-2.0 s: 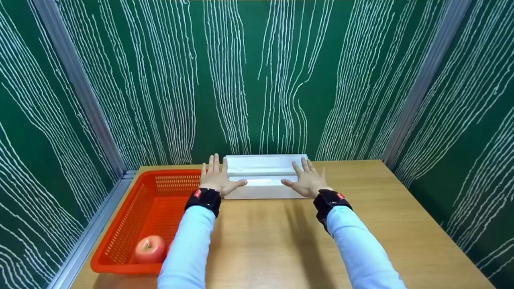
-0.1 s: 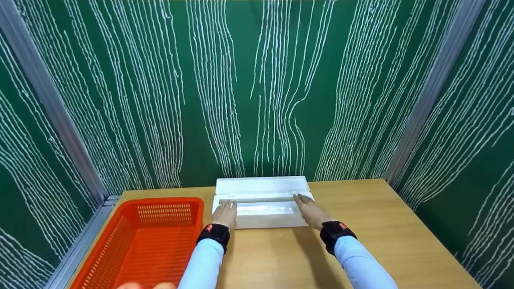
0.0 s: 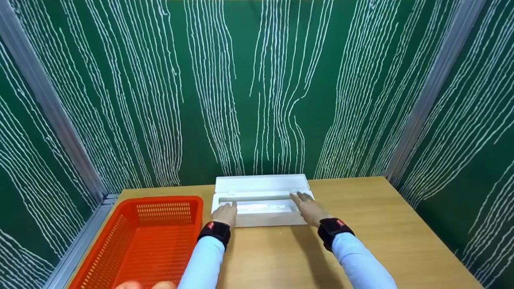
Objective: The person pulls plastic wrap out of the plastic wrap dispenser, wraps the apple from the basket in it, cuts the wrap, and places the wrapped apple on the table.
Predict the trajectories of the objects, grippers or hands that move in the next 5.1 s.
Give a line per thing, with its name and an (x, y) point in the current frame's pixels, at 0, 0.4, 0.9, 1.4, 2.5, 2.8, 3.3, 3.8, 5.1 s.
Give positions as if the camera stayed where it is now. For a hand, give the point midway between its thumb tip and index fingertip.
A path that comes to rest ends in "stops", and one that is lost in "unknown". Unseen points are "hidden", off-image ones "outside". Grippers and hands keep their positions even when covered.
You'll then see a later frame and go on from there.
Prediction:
clear plastic wrap: (263, 208) (264, 208) (266, 207) (265, 206) (265, 198) (265, 197) (266, 193) (266, 189) (266, 179)
left hand: (244, 208) (241, 208) (239, 202) (239, 207) (237, 193) (236, 189) (238, 181) (236, 175) (231, 157)
right hand: (307, 202) (312, 210) (313, 209) (312, 203) (317, 190) (319, 184) (320, 178) (321, 174) (324, 159)

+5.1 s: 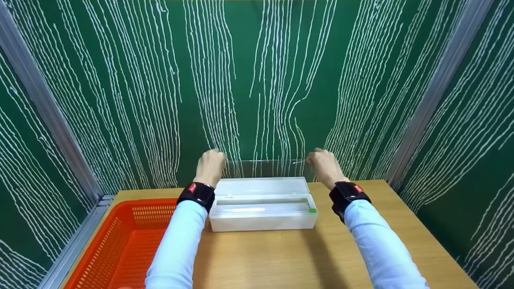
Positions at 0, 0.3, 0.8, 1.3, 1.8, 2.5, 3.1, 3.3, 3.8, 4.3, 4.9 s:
clear plastic wrap: (265, 182) (265, 180) (266, 174) (266, 170) (265, 166) (265, 163) (267, 169) (267, 172) (268, 188) (272, 214) (272, 239)
left hand: (230, 160) (229, 155) (229, 147) (228, 141) (226, 134) (224, 128) (228, 140) (228, 148) (228, 174) (228, 217) (225, 255)
right hand: (325, 163) (324, 156) (327, 148) (327, 140) (331, 134) (331, 126) (334, 135) (336, 141) (345, 168) (356, 213) (356, 257)

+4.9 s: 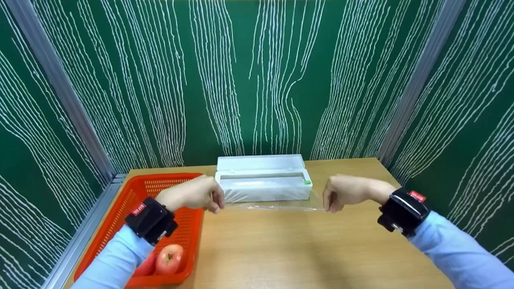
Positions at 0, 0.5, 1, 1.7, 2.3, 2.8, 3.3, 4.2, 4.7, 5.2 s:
clear plastic wrap: (269, 197) (269, 211) (269, 219) (267, 228) (266, 230) (265, 231) (265, 232) (264, 233) (262, 231) (261, 228)
left hand: (230, 209) (232, 239) (237, 259) (233, 268) (234, 272) (238, 277) (239, 279) (229, 254) (191, 240) (188, 254)
right hand: (340, 210) (339, 230) (338, 246) (333, 262) (332, 267) (327, 269) unknown

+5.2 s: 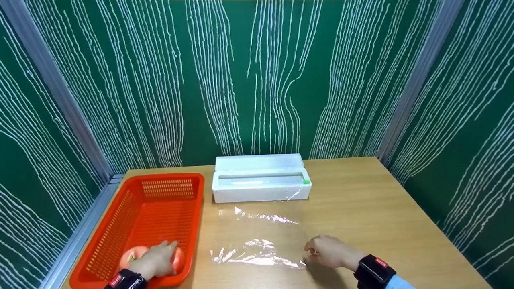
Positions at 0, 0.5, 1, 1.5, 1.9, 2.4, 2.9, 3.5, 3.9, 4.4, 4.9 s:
clear plastic wrap: (259, 230) (259, 230) (259, 230) (259, 230) (259, 230) (262, 224) (263, 223) (260, 222) (259, 221) (260, 219) (261, 217)
red apple: (172, 259) (172, 257) (182, 229) (249, 239) (262, 242) (263, 242) stops
left hand: (186, 255) (184, 251) (200, 226) (262, 235) (276, 238) (278, 240) (279, 237) (274, 246) (277, 243) stops
right hand: (319, 256) (317, 256) (319, 256) (311, 256) (305, 259) (302, 261) (292, 267) (286, 253) (284, 251) (285, 250) (290, 250)

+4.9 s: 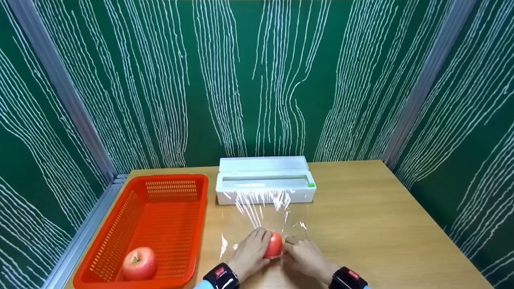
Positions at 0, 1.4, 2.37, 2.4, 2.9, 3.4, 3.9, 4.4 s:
clear plastic wrap: (266, 220) (268, 210) (265, 203) stops
red apple: (271, 245) (268, 229) (264, 220) (264, 219) (264, 218) (263, 217) (266, 214) (267, 210)
left hand: (281, 244) (277, 220) (274, 209) (274, 208) (258, 208) (265, 203) (275, 216) (275, 209)
right hand: (294, 254) (297, 217) (277, 219) (277, 219) (278, 217) (277, 213) (276, 212) (276, 207)

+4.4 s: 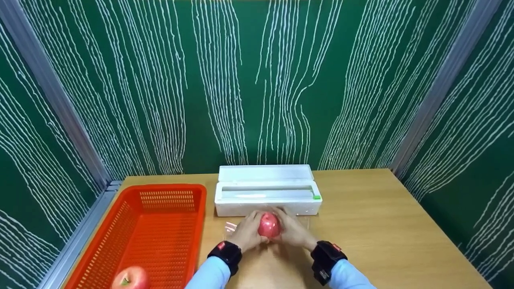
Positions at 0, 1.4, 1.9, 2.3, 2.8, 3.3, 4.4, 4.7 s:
left hand: (278, 224) (277, 221) (277, 218) (278, 215) (276, 213) stops

